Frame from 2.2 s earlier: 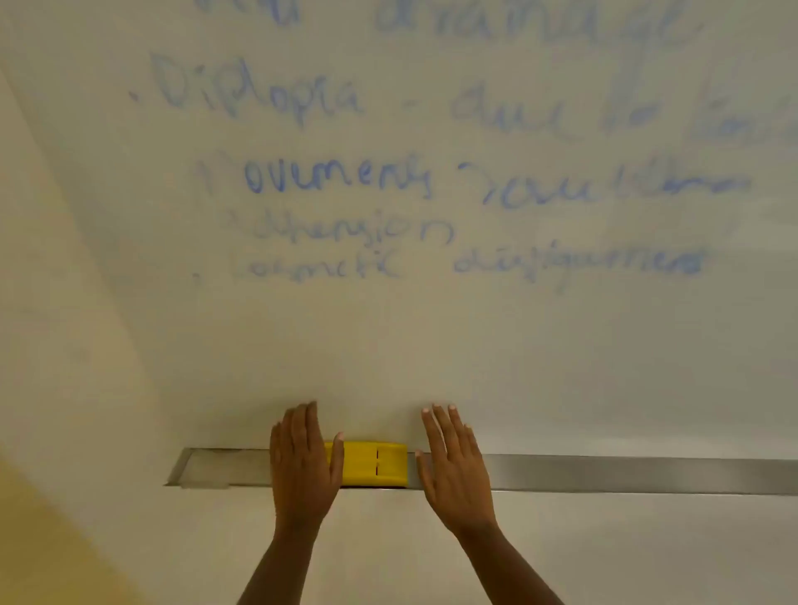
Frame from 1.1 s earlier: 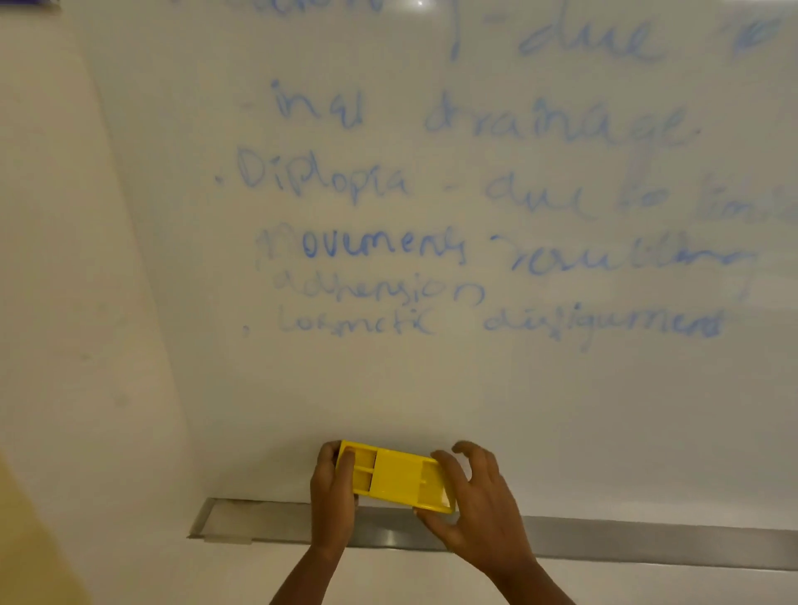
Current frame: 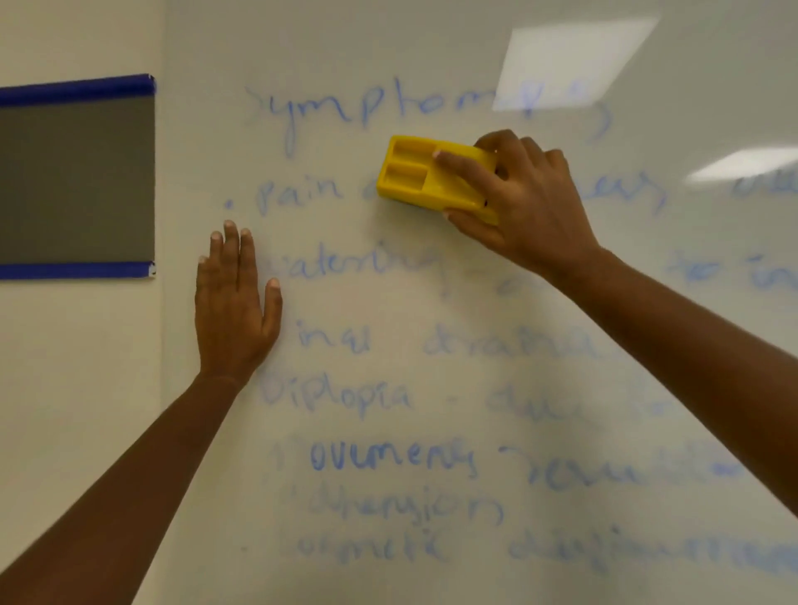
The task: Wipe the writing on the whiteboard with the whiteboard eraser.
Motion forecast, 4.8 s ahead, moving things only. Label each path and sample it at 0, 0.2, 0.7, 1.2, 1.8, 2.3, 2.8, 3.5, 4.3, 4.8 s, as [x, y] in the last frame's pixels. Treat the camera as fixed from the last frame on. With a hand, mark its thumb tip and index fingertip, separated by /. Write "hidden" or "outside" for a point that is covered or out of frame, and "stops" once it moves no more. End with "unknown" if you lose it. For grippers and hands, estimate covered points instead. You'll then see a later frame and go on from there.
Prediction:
yellow whiteboard eraser: [446, 178] [421, 127] [390, 160] [370, 141] [350, 155] [297, 162] [264, 167] [264, 124] [262, 267] [375, 152]
left hand: [273, 278]/[239, 233] [275, 274]/[241, 225] [256, 253]/[228, 205] [256, 255]/[229, 207] [250, 253]/[225, 205] [234, 249]/[194, 201] [234, 251]/[196, 200] [213, 247]/[179, 203] [196, 252]/[195, 211] [241, 252]/[217, 205]
right hand: [449, 202]/[449, 147] [422, 150]/[425, 92] [402, 183]/[389, 133] [383, 163]/[366, 108] [363, 177]/[346, 123] [314, 180]/[295, 136] [286, 185]/[265, 142] [279, 146]/[264, 93] [287, 290]/[270, 253] [390, 186]/[396, 135]

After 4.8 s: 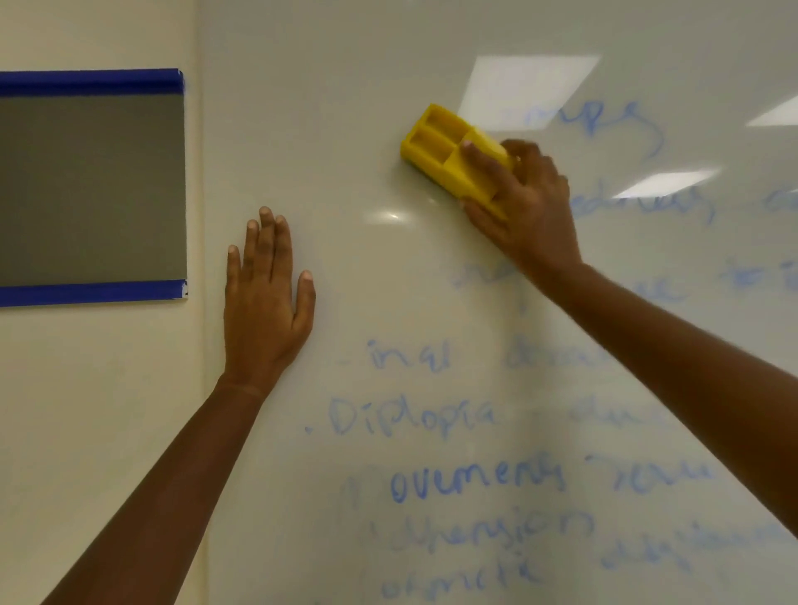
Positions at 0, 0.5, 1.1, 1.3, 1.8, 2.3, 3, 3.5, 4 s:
yellow whiteboard eraser: [464, 163] [527, 178] [576, 165] [608, 97] [588, 120] [549, 119] [669, 104] [648, 299] [641, 317]
left hand: [304, 269]/[273, 217] [375, 245]/[349, 189] [414, 243]/[385, 189] [414, 244]/[387, 190] [422, 246]/[394, 195] [419, 243]/[379, 193] [484, 232]/[454, 176] [490, 246]/[457, 195] [496, 247]/[456, 198]
right hand: [466, 198]/[474, 147] [533, 199]/[532, 157] [587, 187]/[584, 142] [604, 129]/[627, 70] [591, 150]/[602, 94] [555, 150]/[557, 88] [663, 141]/[690, 80] [666, 312]/[633, 281] [651, 334]/[634, 306]

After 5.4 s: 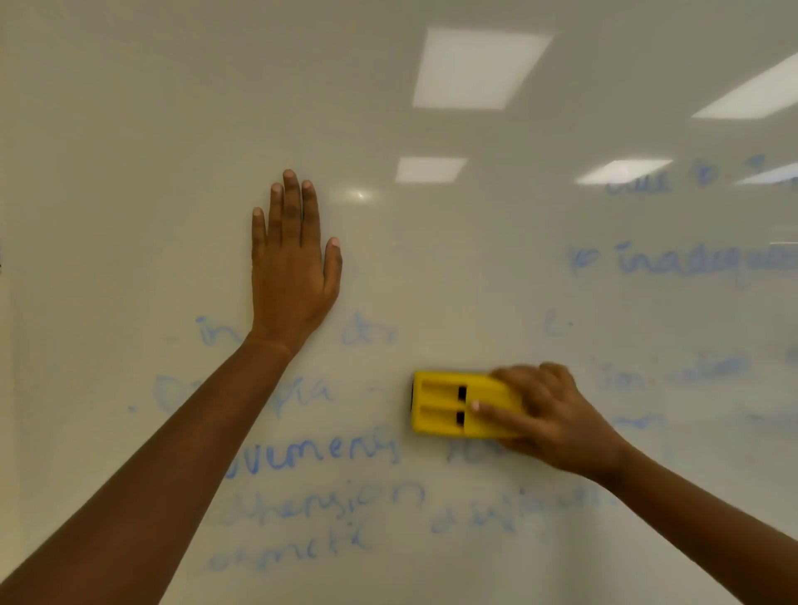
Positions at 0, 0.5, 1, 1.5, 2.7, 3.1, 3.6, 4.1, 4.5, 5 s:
yellow whiteboard eraser: [481, 405] [615, 177] [619, 231] [636, 267] [715, 182] outside outside outside [668, 251] outside
left hand: [331, 237]/[299, 181] [369, 239]/[337, 184] [458, 235]/[433, 178] [482, 233]/[451, 177] [574, 222]/[550, 169] [597, 224]/[576, 169] [608, 222]/[573, 171] [609, 222]/[574, 173] [588, 235]/[558, 188] [549, 249]/[520, 199]
right hand: [490, 420]/[472, 389] [610, 212]/[631, 162] [624, 246]/[619, 213] [645, 284]/[631, 253] [703, 221]/[737, 170] outside outside outside [673, 281]/[675, 240] outside

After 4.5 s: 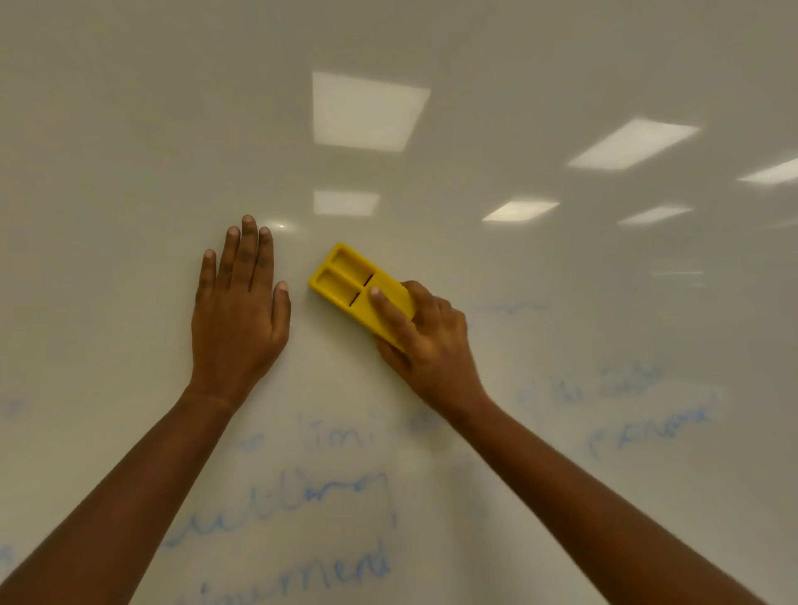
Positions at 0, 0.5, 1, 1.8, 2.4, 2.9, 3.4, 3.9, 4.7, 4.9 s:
yellow whiteboard eraser: [369, 297] [602, 285] [332, 344] [480, 355] [513, 334] [622, 347] [656, 365] [641, 344] [671, 343] [704, 415]
left hand: [279, 280]/[257, 230] [239, 295]/[213, 241] [239, 327]/[215, 273] [239, 337]/[214, 282] [270, 328]/[245, 275] [304, 323]/[274, 272] [341, 319]/[315, 265] [349, 319]/[318, 267] stops
right hand: [377, 328]/[374, 285] [579, 304]/[625, 283] [337, 375]/[338, 332] [455, 388]/[491, 354] [512, 365]/[528, 325] [593, 362]/[642, 346] [629, 372]/[678, 370] [616, 351]/[663, 347] [646, 343]/[692, 342] [676, 403]/[740, 420]

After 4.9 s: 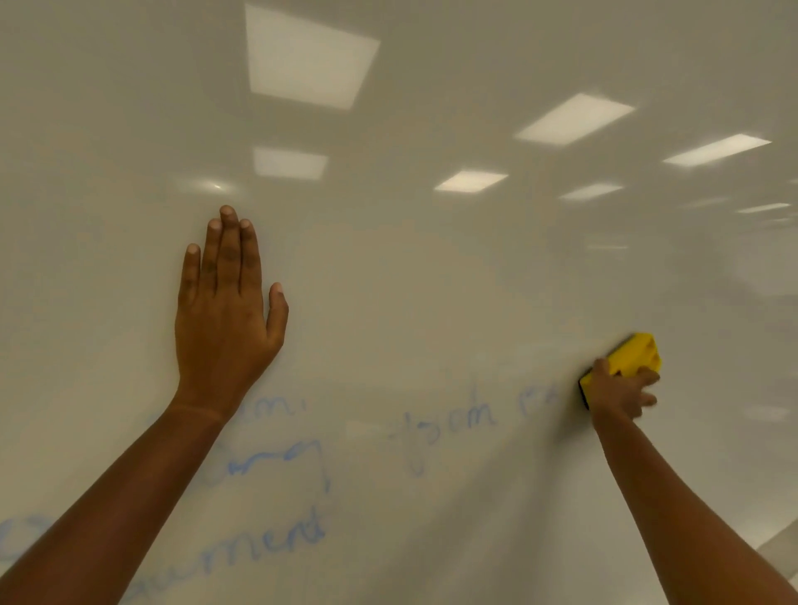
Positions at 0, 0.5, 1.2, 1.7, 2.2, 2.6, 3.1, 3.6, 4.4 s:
yellow whiteboard eraser: [621, 371] [554, 334] [568, 407] [424, 388] [496, 409] [330, 451] [248, 436] [299, 307] [225, 441]
left hand: [273, 278]/[235, 218] [273, 278]/[234, 217] [319, 314]/[299, 258] [321, 314]/[300, 258] [231, 314]/[201, 252] [203, 320]/[181, 253] [75, 288]/[57, 219] [57, 284]/[53, 217] [68, 343]/[53, 274]
right hand: [598, 360]/[649, 374] [528, 341]/[575, 339] [546, 410]/[589, 416] [400, 428]/[437, 378] [462, 420]/[513, 411] [327, 480]/[342, 428] [236, 485]/[248, 427] [292, 354]/[310, 297] [243, 472]/[224, 429]

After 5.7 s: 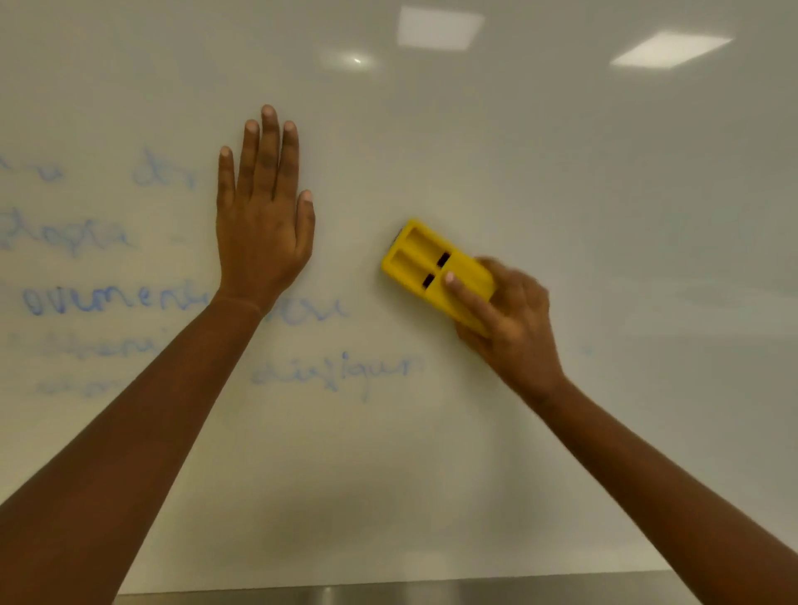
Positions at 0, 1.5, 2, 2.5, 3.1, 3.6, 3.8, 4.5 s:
yellow whiteboard eraser: [446, 278] [338, 222] [284, 390] [236, 286] [224, 99] [197, 134] [186, 93] [207, 114]
left hand: [301, 184]/[278, 118] [202, 128]/[174, 57] [172, 129]/[142, 57] [103, 127]/[70, 55] [37, 80]/outside [33, 85]/outside stops
right hand: [458, 309]/[452, 270] [359, 260]/[339, 212] [308, 385]/[280, 383] [257, 311]/[233, 279] [242, 164]/[225, 90] [224, 178]/[195, 117] [205, 159]/[188, 84] [224, 160]/[212, 95]

